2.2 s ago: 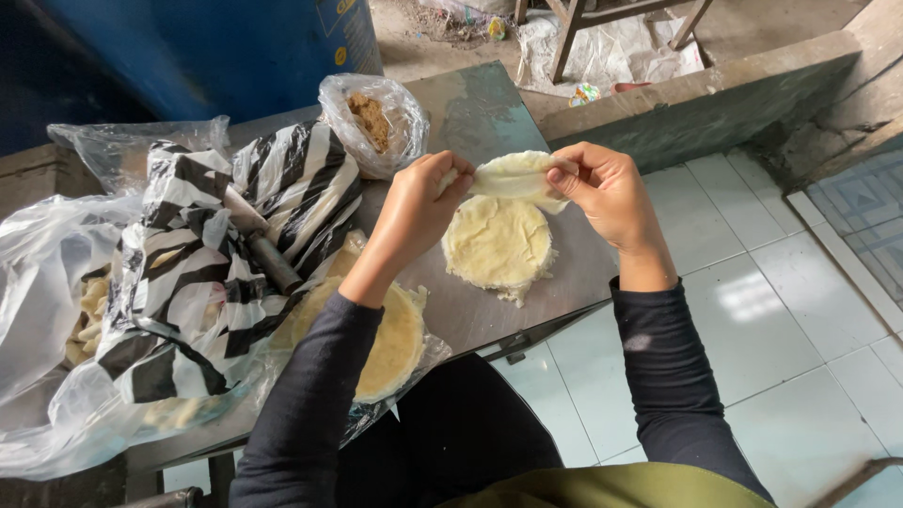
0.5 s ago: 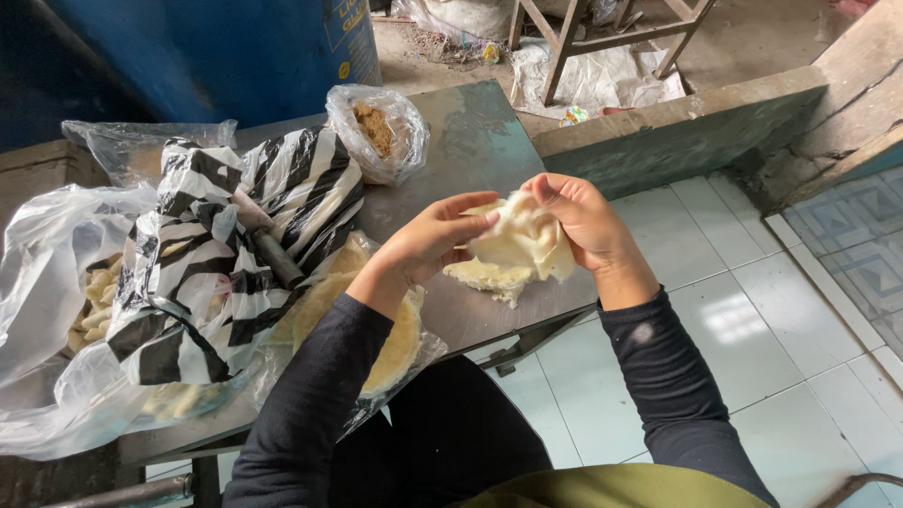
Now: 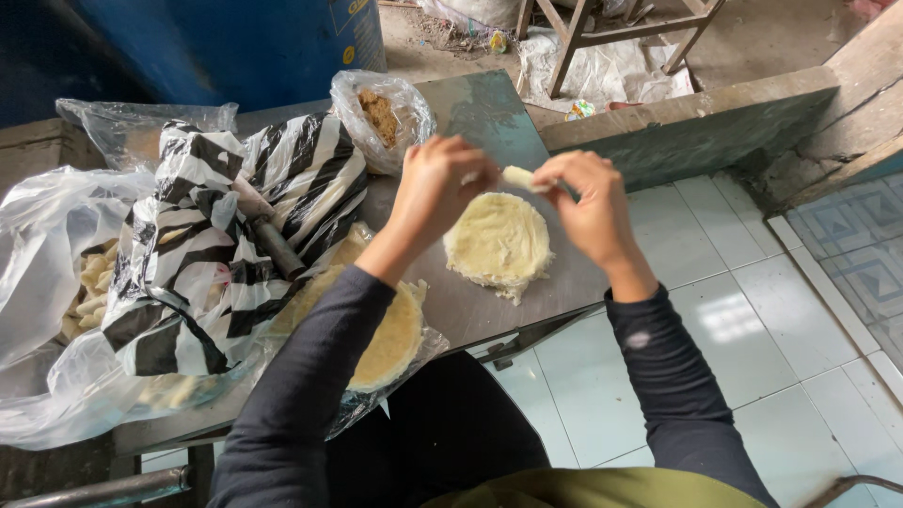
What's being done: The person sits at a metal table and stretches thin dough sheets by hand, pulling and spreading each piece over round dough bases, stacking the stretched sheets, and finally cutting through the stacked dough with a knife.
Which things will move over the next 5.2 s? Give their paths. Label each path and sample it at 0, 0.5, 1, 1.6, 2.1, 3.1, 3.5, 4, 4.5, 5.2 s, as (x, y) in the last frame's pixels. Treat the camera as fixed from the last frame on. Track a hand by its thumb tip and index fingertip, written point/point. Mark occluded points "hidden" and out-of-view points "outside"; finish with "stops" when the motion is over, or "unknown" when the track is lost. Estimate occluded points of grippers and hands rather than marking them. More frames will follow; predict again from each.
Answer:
stack of round dough sheets: (372, 329) (372, 329) (372, 329) (343, 339) (354, 329) (399, 321) (403, 322) (392, 323) (388, 329) (409, 337)
thin round dough sheet: (516, 178) (498, 235) stops
left hand: (490, 186)/(492, 180) (464, 266)/(475, 266) (336, 277)/(328, 246) (284, 365)/(267, 356) (306, 346)/(310, 344) (394, 354)/(397, 346) (388, 361)/(389, 350) (363, 348)/(360, 325) (384, 356)/(348, 316) (381, 370)/(406, 329)
right hand: (543, 193)/(540, 187) (538, 264)/(523, 264) (478, 278)/(467, 267) (326, 328)/(305, 320) (329, 339)/(324, 325) (411, 347)/(415, 338) (405, 340)/(406, 329) (412, 327)/(405, 324) (393, 347)/(387, 338) (450, 287)/(444, 296)

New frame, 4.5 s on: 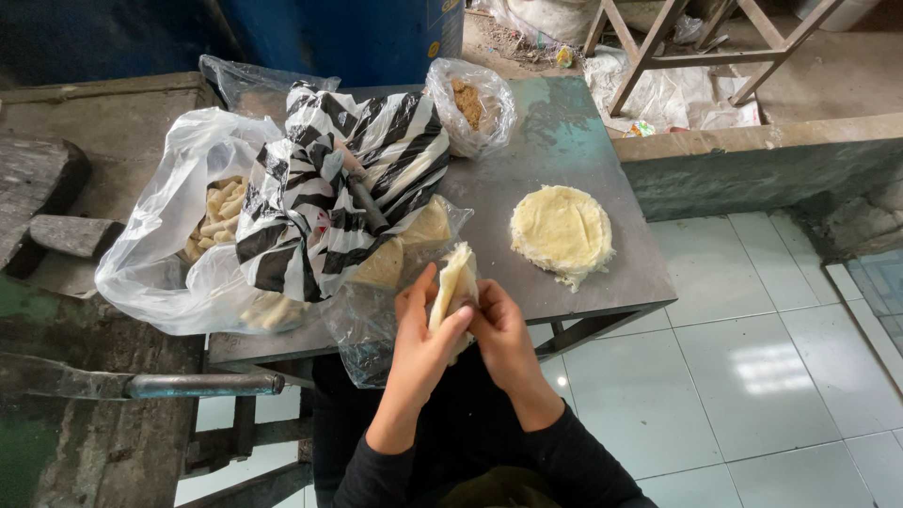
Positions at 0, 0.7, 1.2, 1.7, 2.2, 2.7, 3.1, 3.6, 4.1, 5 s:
stack of round dough sheets: (454, 294) (478, 301) (434, 278) (425, 275) (451, 268) (471, 258) (464, 262) (468, 264) (477, 262) (475, 273)
thin round dough sheet: hidden (520, 276) (623, 192) (560, 221) stops
left hand: (460, 308)/(430, 269) (461, 316)/(482, 287) (372, 278)/(407, 250) (374, 273)/(403, 251) (392, 266)/(428, 244) (390, 263)/(470, 235) (478, 277)/(465, 241) (490, 297)/(471, 238) (493, 305)/(477, 239) (452, 277)/(458, 247)
right hand: (464, 305)/(459, 297) (532, 252)/(523, 262) (630, 146)/(621, 149) (542, 238)/(544, 228) (566, 239)/(555, 219) (489, 308)/(489, 286) (494, 280)/(489, 285) (482, 295)/(483, 276) (492, 274)/(485, 276) (524, 235)/(511, 231)

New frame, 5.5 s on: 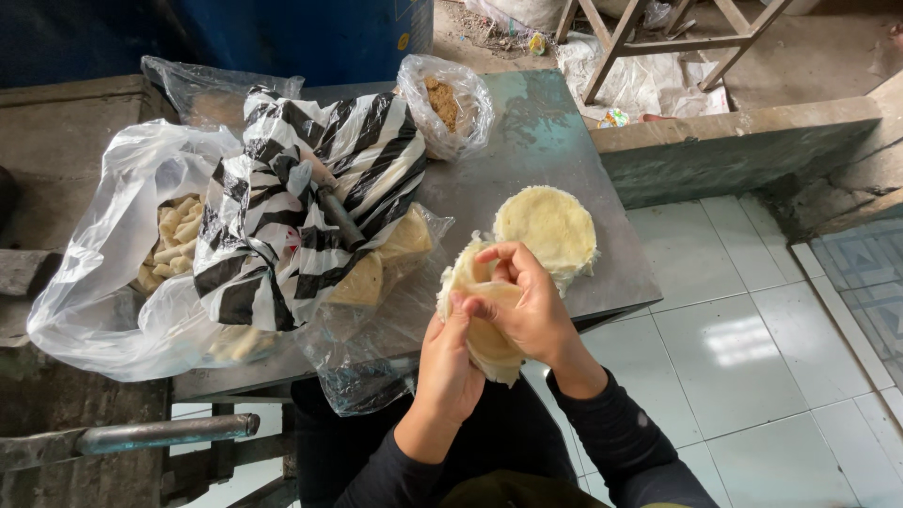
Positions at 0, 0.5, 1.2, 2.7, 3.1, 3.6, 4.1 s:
stack of round dough sheets: (477, 310) (441, 294) (423, 307) (405, 290) (423, 295) (417, 298) (417, 305)
thin round dough sheet: (491, 296) (520, 266) (486, 293) (544, 219) (548, 219) (549, 225) (544, 235)
left hand: (455, 294)/(478, 278) (381, 302)/(417, 266) (358, 322)/(396, 283) (341, 304)/(373, 269) (363, 305)/(392, 274) (356, 313)/(389, 278) (358, 318)/(392, 283)
right hand: (473, 301)/(477, 268) (563, 215)/(537, 217) (510, 249)/(454, 247) (522, 247)/(522, 233) (542, 231)/(536, 212) (577, 212)/(571, 203) (516, 217)/(510, 214)

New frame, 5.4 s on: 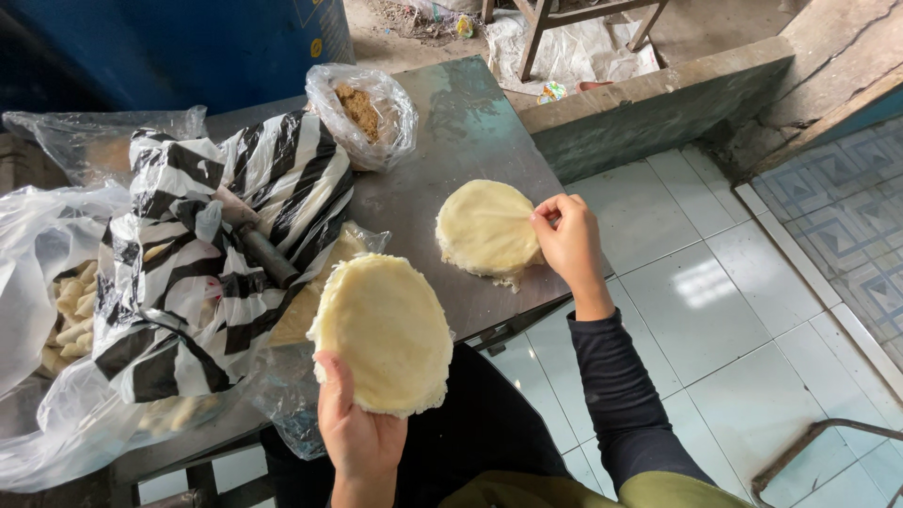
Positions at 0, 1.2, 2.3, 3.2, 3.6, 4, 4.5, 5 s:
stack of round dough sheets: (382, 333) (414, 292) (353, 320) (311, 310) stops
thin round dough sheet: (488, 226) (473, 236) hidden hidden hidden hidden hidden hidden
thin round dough sheet: hidden hidden (480, 217) (494, 241) (430, 300) (435, 313) (429, 312) (444, 332)
left hand: (321, 358)/(352, 314) (429, 324)/(412, 272) (348, 363)/(330, 299) (360, 308)/(321, 277) (439, 328)/(416, 276) (435, 329)/(416, 309) (450, 339)/(427, 317) (431, 338)/(431, 317)
right hand: (533, 215)/(539, 213) (431, 323)/(423, 298) (473, 233)/(466, 224) (504, 188)/(492, 194) (463, 294)/(453, 300) (457, 306)/(445, 301) (456, 321)/(450, 307) (458, 323)/(453, 310)

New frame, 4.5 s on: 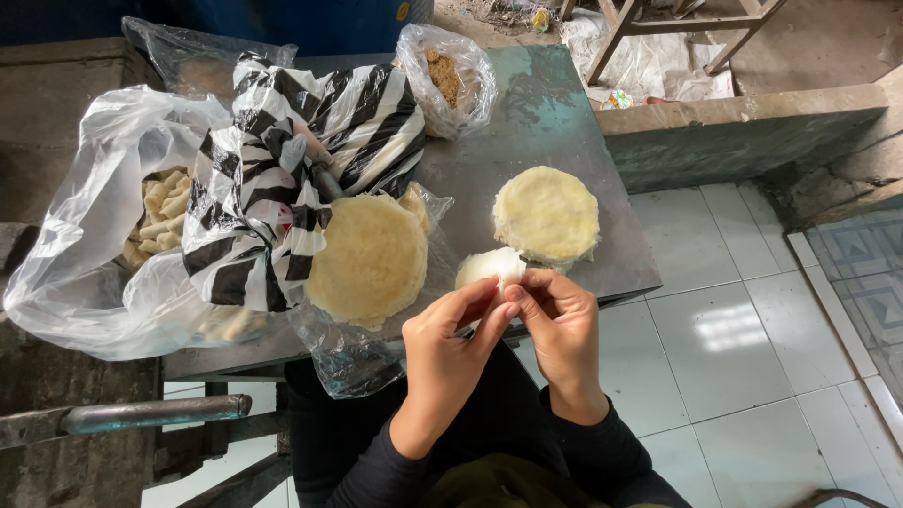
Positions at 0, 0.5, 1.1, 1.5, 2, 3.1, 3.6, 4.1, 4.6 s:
thin round dough sheet: (492, 275) (503, 297) (497, 304) (499, 306) (547, 334) (546, 195) (533, 235) (555, 239) (557, 243)
left hand: (512, 303)/(493, 278) (493, 299)/(495, 280) (490, 298)/(495, 288) (495, 300)/(497, 292) (533, 326)/(539, 320) (515, 181)/(521, 184) (496, 215)/(505, 221) (556, 236)/(554, 230) (517, 223)/(522, 225)
right hand: (515, 290)/(510, 277) (517, 292)/(513, 279) (511, 292)/(509, 284) (515, 295)/(514, 288) (568, 318)/(564, 307) (573, 185)/(571, 180) (572, 226)/(558, 226) (604, 227)/(577, 217) (601, 236)/(582, 225)

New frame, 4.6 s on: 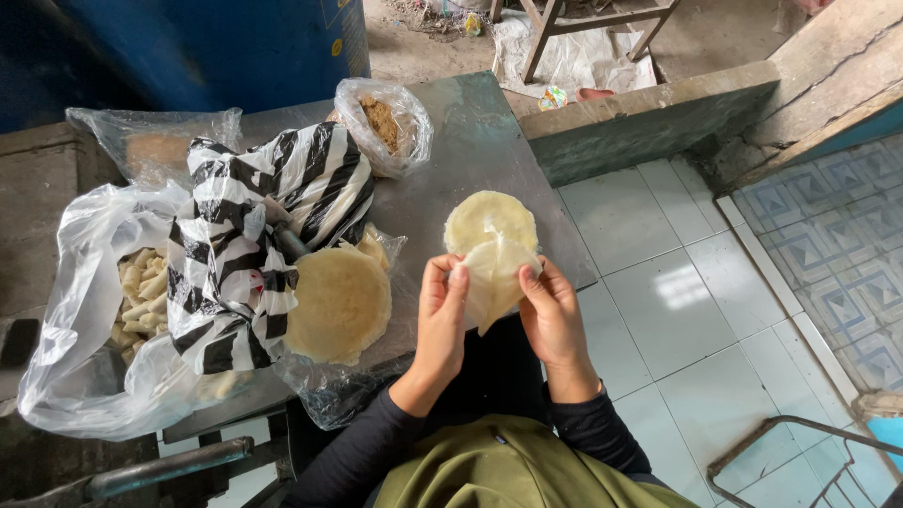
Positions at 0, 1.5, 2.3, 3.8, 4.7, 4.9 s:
stack of round dough sheets: (336, 303) (336, 303) (336, 303) (336, 303) (434, 207) (433, 236)
thin round dough sheet: (494, 279) (404, 227) (489, 217) (488, 223) (483, 196) (483, 196)
left hand: (459, 269)/(464, 268) (390, 196)/(397, 198) (493, 205)/(500, 202) (454, 209)/(445, 188) (416, 229)/(411, 197) (408, 229)/(427, 217)
right hand: (528, 270)/(513, 261) (464, 240)/(468, 236) (519, 204)/(502, 178) (507, 197)/(514, 180) (451, 241)/(430, 203) (452, 258)/(429, 213)

